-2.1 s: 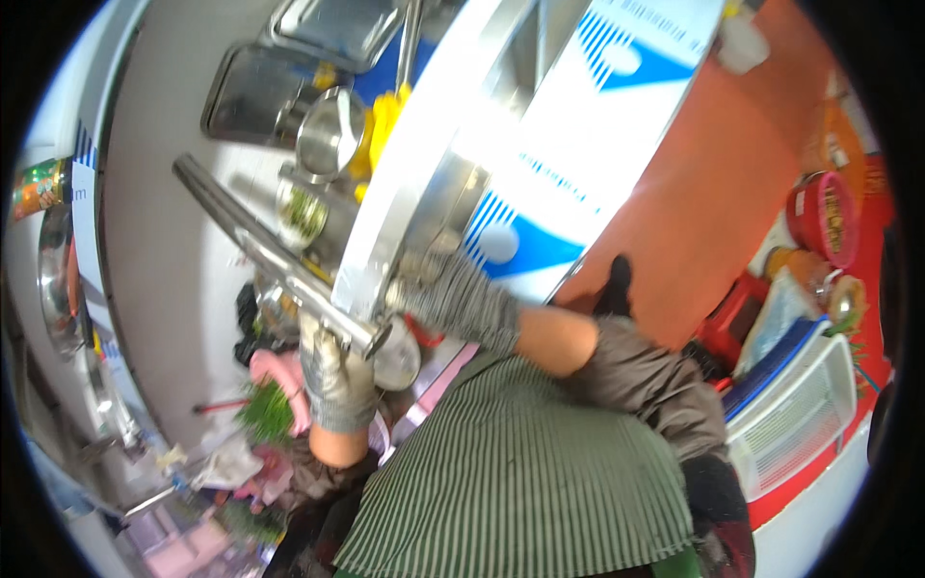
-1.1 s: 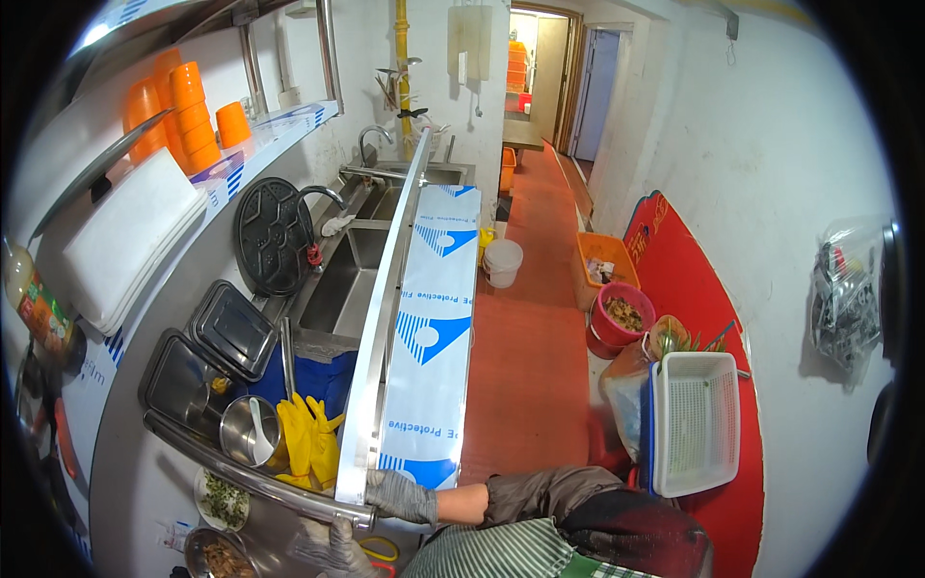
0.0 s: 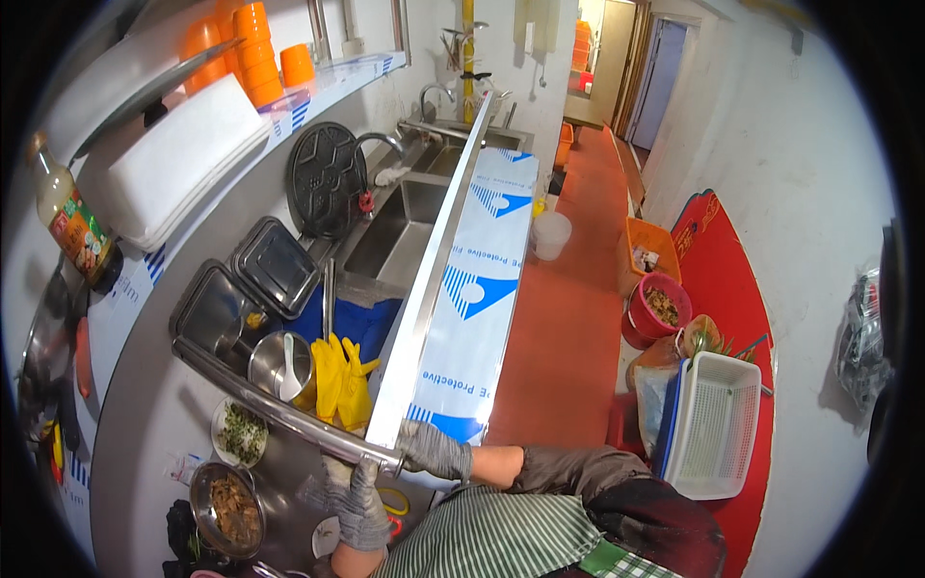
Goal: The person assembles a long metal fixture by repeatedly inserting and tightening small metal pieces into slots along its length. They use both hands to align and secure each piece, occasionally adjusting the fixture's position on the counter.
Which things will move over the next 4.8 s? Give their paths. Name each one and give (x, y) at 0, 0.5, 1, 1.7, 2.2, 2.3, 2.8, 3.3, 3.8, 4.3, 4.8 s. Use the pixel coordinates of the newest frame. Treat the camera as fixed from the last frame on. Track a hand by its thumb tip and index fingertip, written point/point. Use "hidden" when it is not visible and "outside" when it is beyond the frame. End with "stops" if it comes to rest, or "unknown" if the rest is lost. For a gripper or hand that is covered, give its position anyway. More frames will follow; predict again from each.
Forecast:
long stainless steel shelf panel: (434, 275) (405, 349) (409, 351) (405, 356) (402, 363) (399, 361) (384, 383) (360, 400) (335, 406) (312, 411) (323, 404)
shiny steel tube leg: (282, 415) (296, 423) (303, 421) (304, 423) (302, 424) (300, 425) (308, 431) (304, 439) (299, 470) (295, 499) (279, 462)
left hand: (374, 460)/(333, 429) (364, 459)/(340, 427) (364, 460)/(330, 429) (359, 463)/(328, 430) (351, 467)/(328, 438) (347, 466)/(326, 438) (334, 478)/(323, 450) (324, 489)/(322, 467) unknown
right hand: (394, 465)/(372, 437) (427, 412)/(422, 410) (429, 406)/(425, 402) (442, 382)/(434, 363) (446, 388)/(436, 374) (436, 404)/(432, 394) (391, 426)/(388, 424) (383, 447)/(373, 450) (377, 448)/(366, 452) (376, 453)/(360, 452) (375, 448)/(356, 443)

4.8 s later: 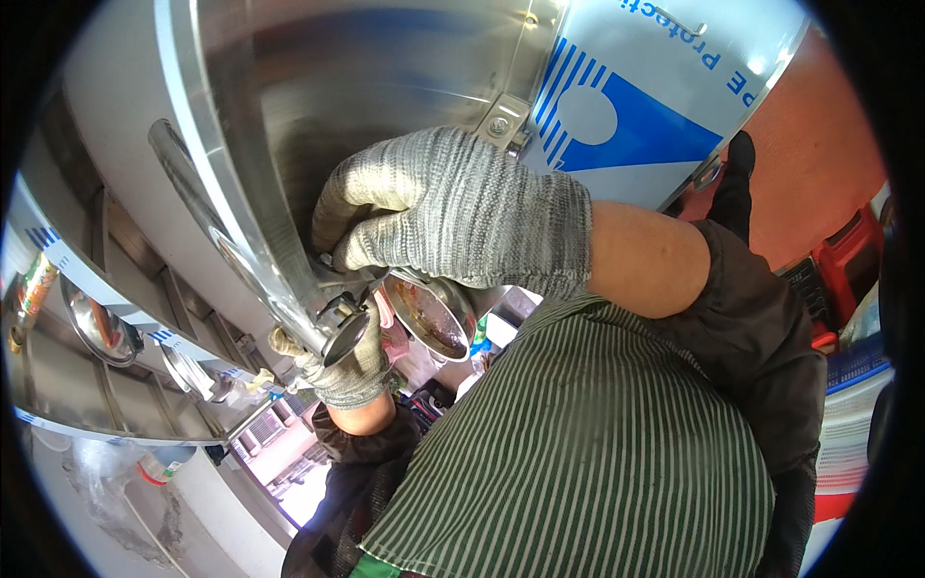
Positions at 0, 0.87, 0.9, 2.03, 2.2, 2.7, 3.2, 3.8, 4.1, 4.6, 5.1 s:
long stainless steel shelf panel: (340, 87) (320, 23) (316, 24) hidden hidden hidden hidden hidden hidden hidden hidden
shiny steel tube leg: (249, 267) (234, 216) (231, 219) (218, 199) (221, 196) (218, 204) (213, 206) (213, 198) (205, 210) (213, 201) (205, 216)
left hand: (339, 319)/(294, 293) (306, 292)/(300, 180) (305, 293)/(296, 179) (314, 300)/(298, 166) (319, 294)/(299, 165) (296, 312)/(304, 162) (303, 316)/(297, 169) (362, 274)/(301, 198) (355, 299)/(309, 217) (359, 278)/(317, 191) (366, 290)/(362, 179)
right hand: (345, 260)/(324, 231) (381, 210)/(366, 189) (381, 206)/(372, 185) (421, 175)/(413, 146) (422, 175)/(411, 143) (389, 183)/(412, 189) (401, 196)/(412, 185) (413, 182)/(415, 164) (401, 189)/(397, 171) (413, 181)/(409, 173) (427, 169)/(429, 166)

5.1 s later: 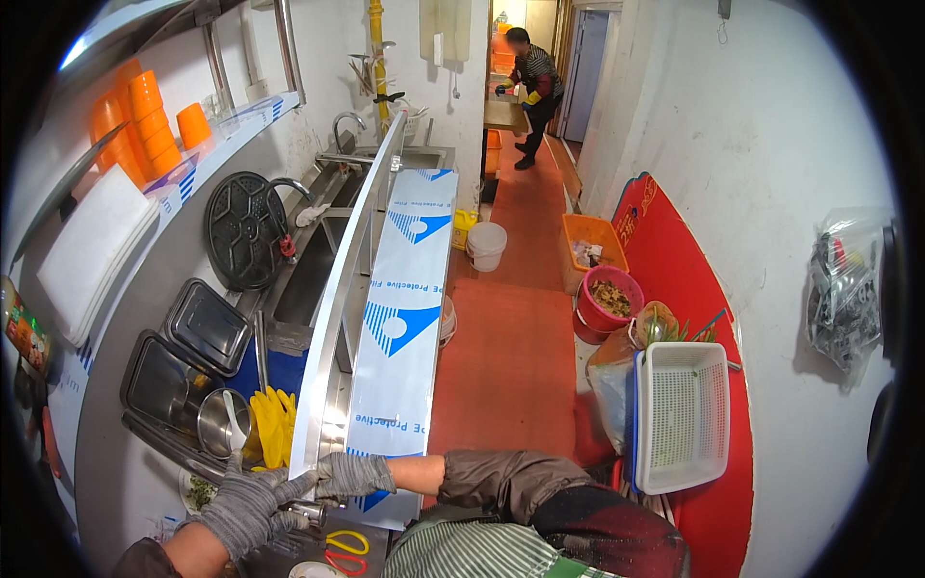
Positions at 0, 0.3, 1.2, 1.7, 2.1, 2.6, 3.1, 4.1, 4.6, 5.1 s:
right hand: (313, 495)/(311, 498) (314, 495)/(307, 497) (313, 495)/(301, 493) (310, 495)/(298, 495) (307, 493)/(294, 489) (303, 493)/(286, 489) (300, 496)/(285, 493) (301, 487)/(290, 492) stops

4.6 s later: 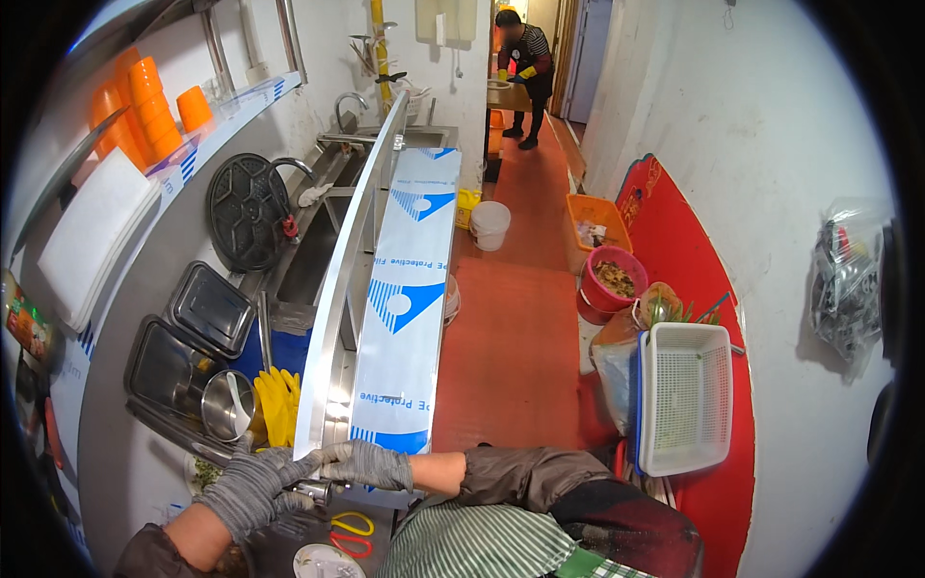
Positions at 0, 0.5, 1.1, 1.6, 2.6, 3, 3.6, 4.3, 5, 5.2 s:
long stainless steel shelf panel: (344, 282) (342, 282) (338, 300) (316, 391) (323, 418) (318, 414) (321, 429) (309, 430) (310, 416) (317, 400)
shiny steel tube leg: (220, 458) (219, 457) (228, 468) (243, 463) (257, 460) (248, 467) (255, 473) (254, 470) (252, 466) (242, 465)
left hand: (312, 505)/(313, 455) (308, 507)/(310, 454) (293, 499)/(309, 456) (308, 503)/(316, 452) (308, 513)/(302, 456) (308, 508)/(306, 449) (307, 503)/(306, 451) (289, 525)/(258, 460) (306, 510)/(245, 474) (287, 494)/(257, 482)
right hand: (318, 471)/(308, 470) (313, 473)/(302, 474) (311, 476)/(292, 471) (319, 481)/(304, 474) (371, 446)/(372, 443) (389, 450)/(388, 439) (386, 489)/(380, 475) (357, 489)/(344, 478) (332, 496)/(312, 481) (336, 493)/(317, 479)

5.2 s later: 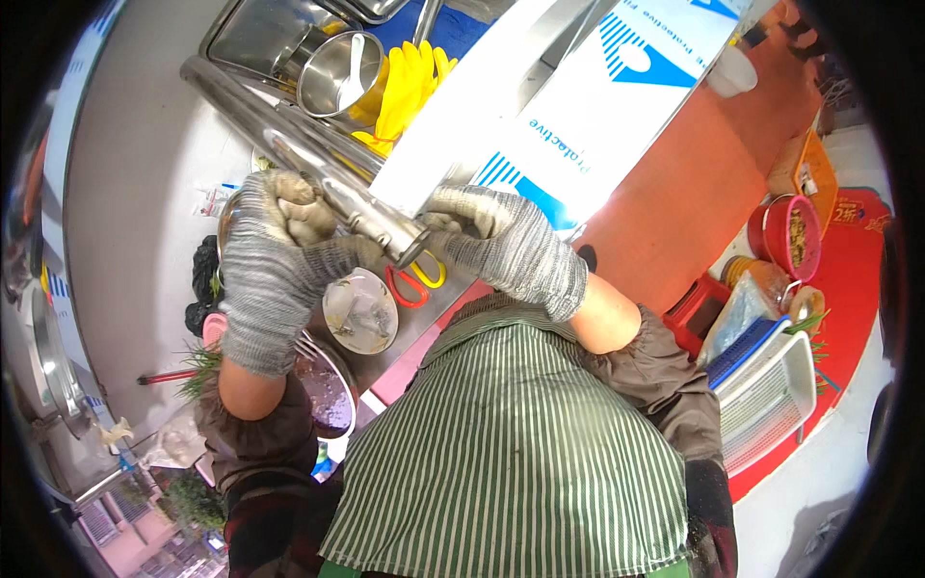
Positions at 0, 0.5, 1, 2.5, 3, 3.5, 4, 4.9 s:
long stainless steel shelf panel: (484, 94) (505, 78) (502, 70) (459, 87) (455, 94) (467, 92) (471, 91) (473, 103)
shiny steel tube leg: (301, 156) (333, 144) (292, 155) (282, 148) (288, 150) (290, 151) (289, 148) (293, 157)
left hand: (352, 223)/(316, 187) (365, 218)/(380, 165) (383, 223)/(375, 160) (358, 219)/(371, 151) (372, 227)/(369, 165) (384, 227)/(371, 153) (390, 217)/(380, 145) (386, 219)/(361, 156)
right hand: (431, 246)/(414, 210) (442, 238)/(435, 228) (453, 218)/(440, 210) (400, 242)/(465, 212) (401, 244)/(450, 221) (401, 240)/(440, 222) (404, 242)/(432, 229) (419, 241)/(448, 227)

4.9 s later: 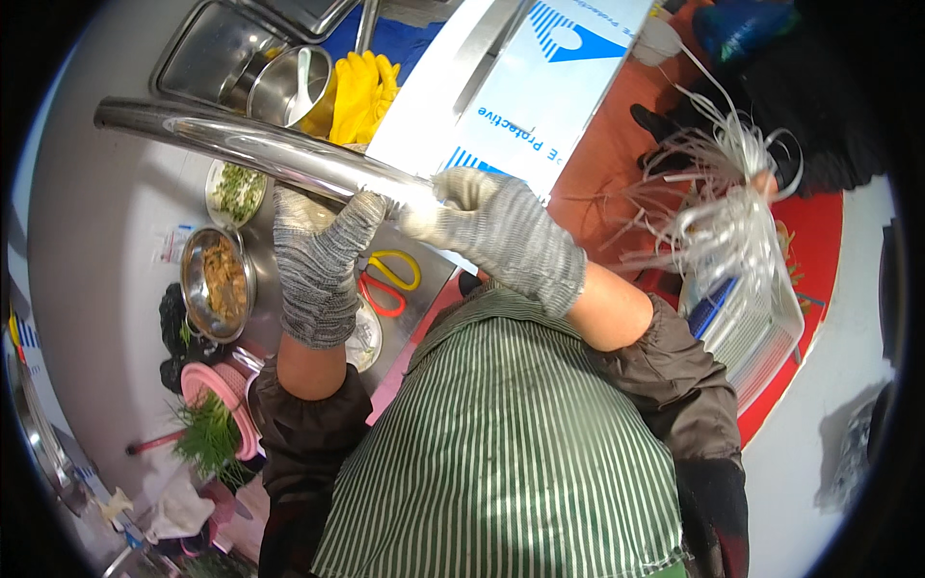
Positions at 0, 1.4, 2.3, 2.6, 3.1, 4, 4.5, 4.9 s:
long stainless steel shelf panel: (441, 79) (400, 118) (398, 98) (445, 53) outside outside outside (492, 57)
shiny steel tube leg: (267, 150) (264, 187) (233, 208) (244, 182) (233, 153) (260, 135) (262, 133) (283, 134)
left hand: (372, 196)/(334, 146) (322, 255)/(278, 207) (323, 283)/(274, 239) (324, 262)/(292, 234) (389, 219)/(340, 195) (410, 213)/(361, 178) (415, 227)/(361, 161) (433, 216)/(369, 144)
right hand: (406, 217)/(427, 207) (425, 183)/(410, 175) (401, 193)/(381, 189) (389, 209)/(370, 190) (372, 195)/(353, 173) (419, 192)/(407, 154) (441, 186)/(434, 161) (474, 204)/(450, 167)

